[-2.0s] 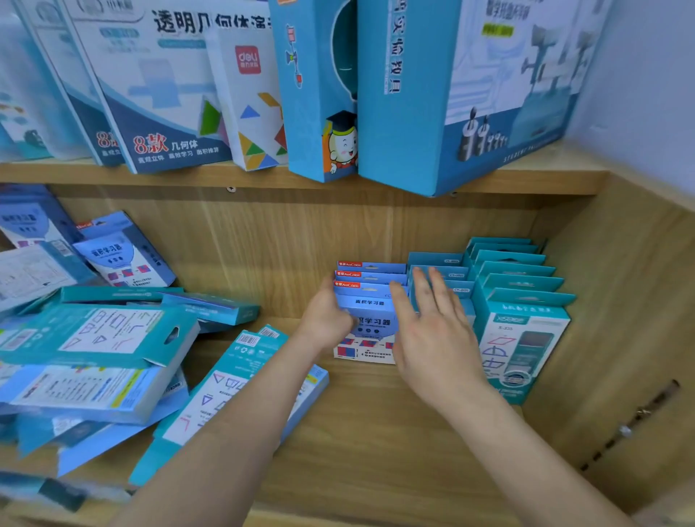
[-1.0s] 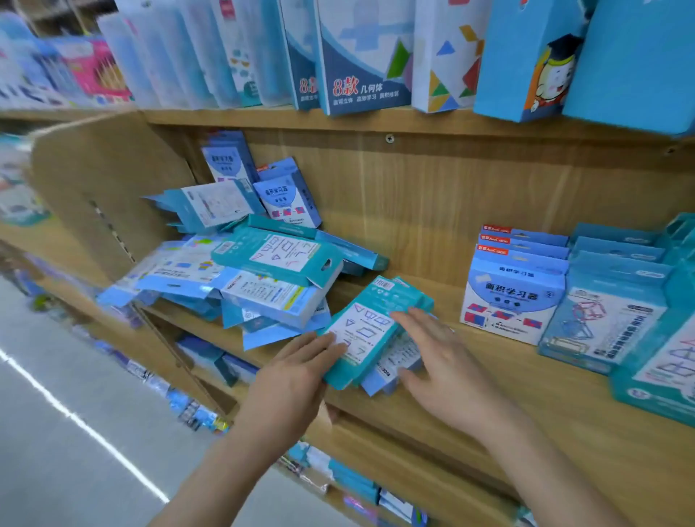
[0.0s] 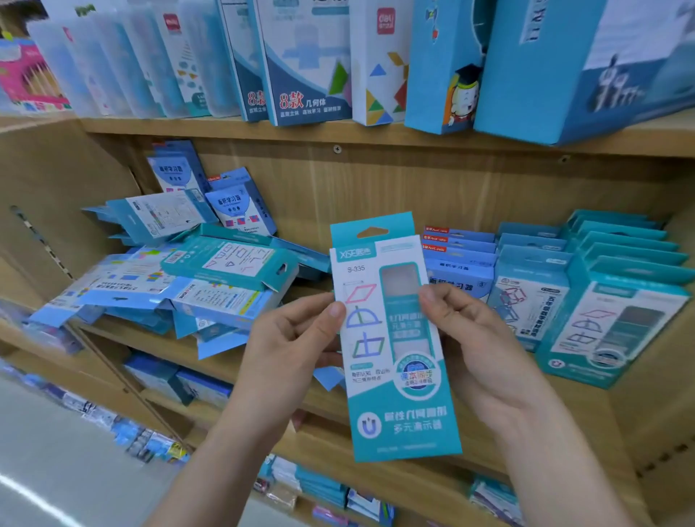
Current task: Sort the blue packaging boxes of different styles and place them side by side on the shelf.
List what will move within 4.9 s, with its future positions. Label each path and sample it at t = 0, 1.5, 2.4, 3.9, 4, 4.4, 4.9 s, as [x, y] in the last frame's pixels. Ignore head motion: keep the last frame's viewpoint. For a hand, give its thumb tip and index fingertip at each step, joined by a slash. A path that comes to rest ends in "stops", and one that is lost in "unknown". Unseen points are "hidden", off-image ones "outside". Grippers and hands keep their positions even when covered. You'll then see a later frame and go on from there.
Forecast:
teal magnetic geometry box: [393, 339] [609, 325] [615, 332] [618, 351] [614, 349] [630, 356] [630, 356]
teal magnetic geometry box: [322, 332] [322, 332] [322, 332] [322, 332] [322, 332] [322, 332] [330, 317]
left hand: [341, 310]/[353, 298] [565, 331]/[569, 316] [531, 328]/[531, 331] unknown
right hand: [416, 299]/[408, 309] [612, 337]/[646, 279] [599, 320]/[608, 274] [606, 369]/[595, 329] [607, 370]/[598, 330] [573, 363]/[568, 323] [409, 371]/[405, 325]

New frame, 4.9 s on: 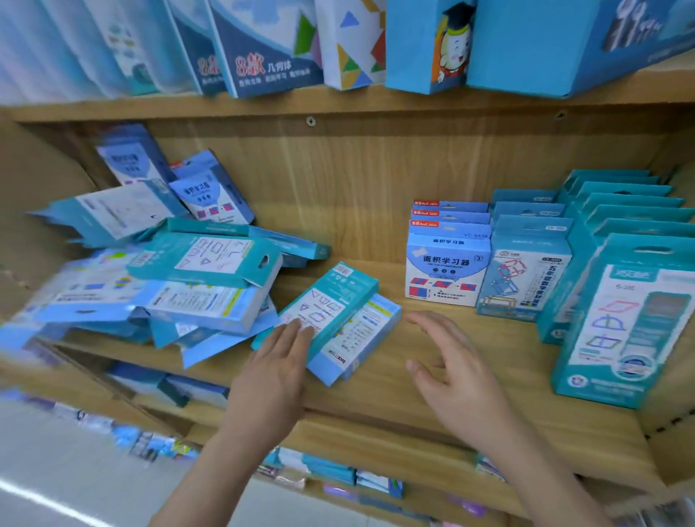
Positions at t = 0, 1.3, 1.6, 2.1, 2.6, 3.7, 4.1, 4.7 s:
teal magnetic geometry box: [320, 308] [216, 334] [201, 331] [326, 353] [599, 372] [624, 320] [621, 313] [639, 334]
left hand: [298, 394]/[309, 334] [178, 306]/[214, 302] [166, 303]/[198, 304] [295, 346]/[317, 326] [564, 397]/[568, 370] [588, 356]/[570, 281] [598, 355]/[576, 277] [572, 346]/[548, 287]
right hand: [409, 360]/[402, 312] [227, 311]/[240, 309] [206, 318]/[245, 279] [289, 423]/[372, 320] [553, 439]/[671, 372] [621, 334]/[675, 274] [626, 332]/[682, 259] [633, 334]/[667, 273]

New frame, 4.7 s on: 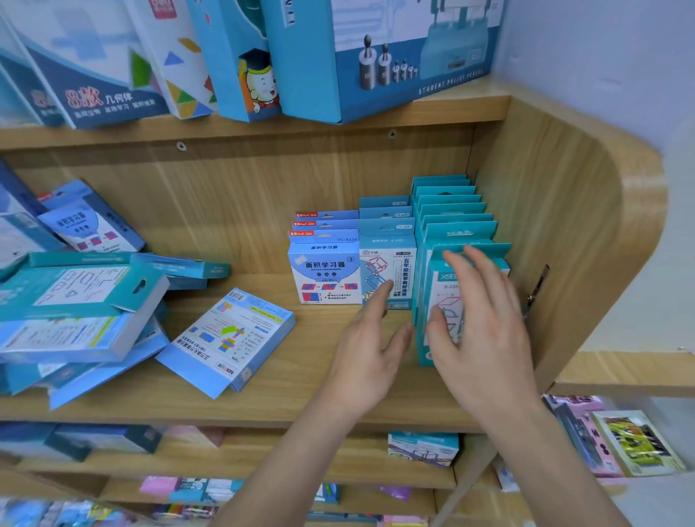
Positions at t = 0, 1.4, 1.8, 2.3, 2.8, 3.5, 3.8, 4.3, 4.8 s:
light blue cube-net box: [230, 339] [230, 339] [230, 339] [249, 334] [230, 332] [231, 330] [251, 280] [244, 235] [250, 250]
Deli box with window and blue tab: [182, 268] [182, 268] [182, 268] [182, 268] [182, 268] [182, 268] [182, 268] [206, 272] [181, 250]
left hand: [410, 323]/[390, 276] [407, 309]/[400, 295] [185, 418]/[219, 369] [170, 398]/[201, 361] [97, 327]/[127, 307] [135, 351]/[122, 319] [169, 279]/[172, 248] [191, 263]/[193, 254] [130, 225]/[161, 216]
right hand: [437, 304]/[450, 253] [435, 360]/[429, 318] [320, 403]/[306, 355] [222, 407]/[214, 345] [209, 304]/[203, 300] [224, 352]/[219, 271] [221, 293]/[238, 240] [226, 220]/[239, 193] [254, 230]/[245, 212]

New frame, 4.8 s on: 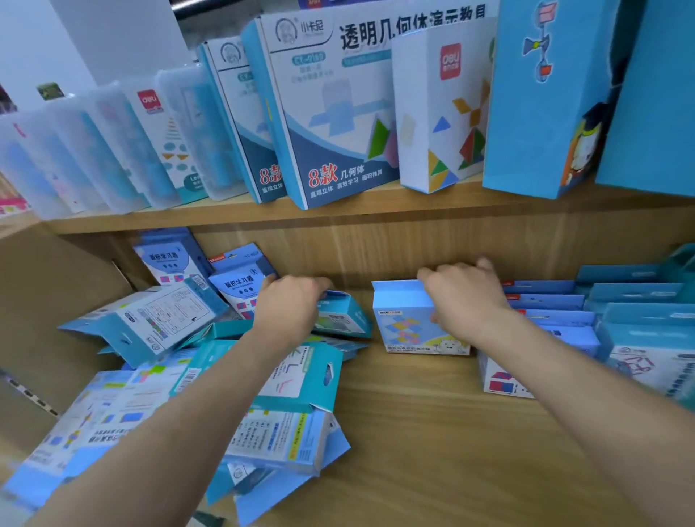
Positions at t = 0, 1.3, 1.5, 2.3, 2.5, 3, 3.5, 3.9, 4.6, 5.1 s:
light blue cube-net box: [418, 319] [411, 320] [409, 320] [433, 323] [439, 319] stops
Deli box with window and blue tab: [339, 315] [433, 378] [443, 422] [502, 444] [524, 443] [532, 440] [499, 437] [487, 439] [454, 461] [433, 467]
teal magnetic geometry box: [277, 372] [277, 372] [277, 372] [277, 372] [277, 372] [277, 372] [277, 372] [277, 372] [277, 372] [244, 368]
left hand: [306, 295]/[332, 283] [371, 337]/[355, 311] [394, 422]/[389, 390] [411, 325]/[409, 291] [419, 322]/[414, 289] [483, 405]/[481, 365] [453, 426]/[458, 388] [459, 407]/[465, 404] [367, 432]/[361, 392] [307, 397]/[305, 394]
right hand: [440, 303]/[429, 282] [475, 391]/[465, 343] [485, 464]/[485, 390] [546, 460]/[559, 428] [574, 458]/[575, 420] [595, 422]/[596, 390] [534, 402]/[537, 395] [532, 399]/[508, 401] [503, 418]/[476, 432] [466, 421]/[462, 428]

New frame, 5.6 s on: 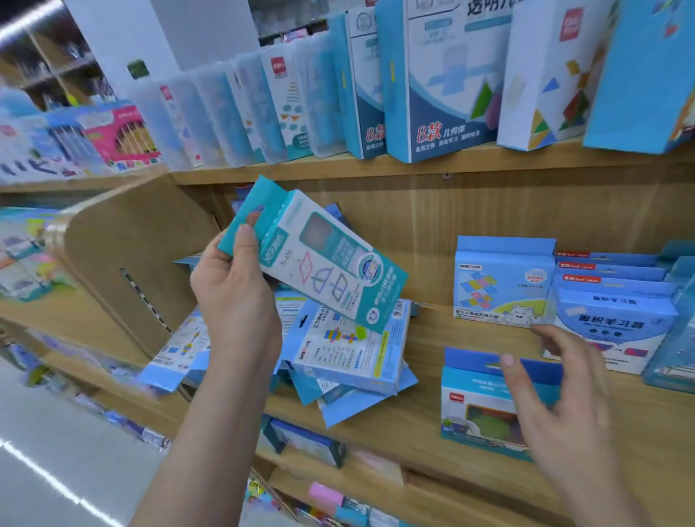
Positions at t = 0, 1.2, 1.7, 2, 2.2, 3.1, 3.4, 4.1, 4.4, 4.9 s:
teal magnetic geometry box: [320, 259] [549, 289] outside outside outside outside outside outside outside outside
left hand: [244, 227]/[261, 216] [487, 254]/[498, 213] outside outside outside outside outside outside outside outside
right hand: [507, 357]/[530, 326] [519, 392]/[671, 290] outside outside outside outside outside outside outside outside

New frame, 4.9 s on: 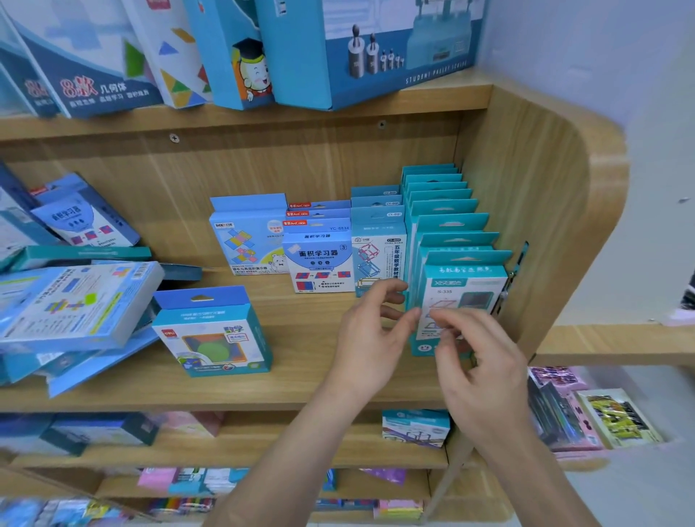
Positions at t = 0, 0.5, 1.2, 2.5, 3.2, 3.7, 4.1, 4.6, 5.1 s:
Deli box with window and blue tab: [213, 334] [213, 334] [193, 325] [106, 218] [71, 216] [77, 219] outside stops
teal magnetic geometry box: [458, 302] [472, 310] [472, 310] hidden hidden hidden hidden hidden hidden
blue box with colorful geometric shapes: [179, 273] [179, 273] hidden [60, 196] [9, 200] [35, 198] [25, 194] [57, 210] [110, 255]
left hand: [418, 310]/[409, 285] [244, 319]/[269, 300] [76, 267]/[90, 262] outside outside outside outside outside [59, 248]/[35, 219]
right hand: [448, 331]/[430, 313] [342, 341]/[336, 316] [213, 322]/[203, 282] [180, 229]/[184, 203] [162, 226]/[167, 205] [225, 251]/[208, 227] [188, 218]/[174, 197] [72, 185]/[85, 174] [127, 244]/[143, 223]

